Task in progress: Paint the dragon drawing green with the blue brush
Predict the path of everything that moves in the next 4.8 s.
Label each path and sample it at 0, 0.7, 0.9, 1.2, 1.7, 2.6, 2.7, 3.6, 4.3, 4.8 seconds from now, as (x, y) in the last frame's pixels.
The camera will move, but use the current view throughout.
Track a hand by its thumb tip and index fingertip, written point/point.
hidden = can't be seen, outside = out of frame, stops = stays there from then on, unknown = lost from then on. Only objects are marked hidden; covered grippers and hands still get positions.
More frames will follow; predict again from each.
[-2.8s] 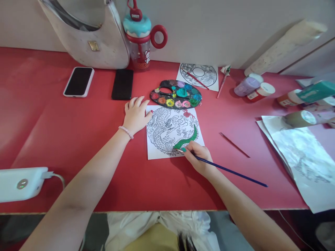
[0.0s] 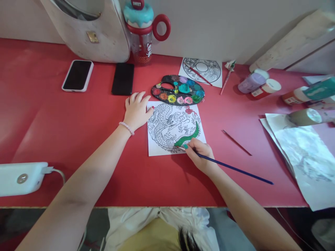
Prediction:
long blue paintbrush: (224, 165) (223, 165) (224, 165) (225, 164) (225, 164) (226, 163) (226, 163) (224, 163) (219, 162) (215, 162)

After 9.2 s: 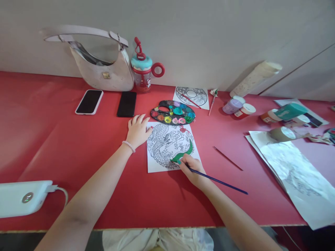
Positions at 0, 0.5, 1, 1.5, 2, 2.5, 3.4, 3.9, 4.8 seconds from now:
long blue paintbrush: (210, 177) (211, 177) (210, 177) (211, 177) (211, 177) (211, 178) (227, 179) stops
right hand: (179, 162)/(187, 168) (180, 162)/(187, 168) (179, 162)/(187, 168) (179, 162)/(187, 168) (180, 162)/(188, 168) (179, 162)/(187, 168) (197, 153)/(193, 160) (198, 151)/(202, 152) (190, 162)/(191, 161)

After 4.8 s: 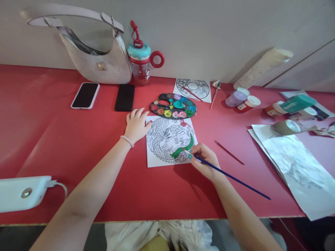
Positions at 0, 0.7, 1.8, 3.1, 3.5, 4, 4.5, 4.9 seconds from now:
long blue paintbrush: (226, 174) (217, 174) (216, 174) (216, 165) stops
right hand: (191, 156)/(192, 155) (184, 162)/(187, 164) (184, 163)/(187, 163) (182, 156)/(189, 161) stops

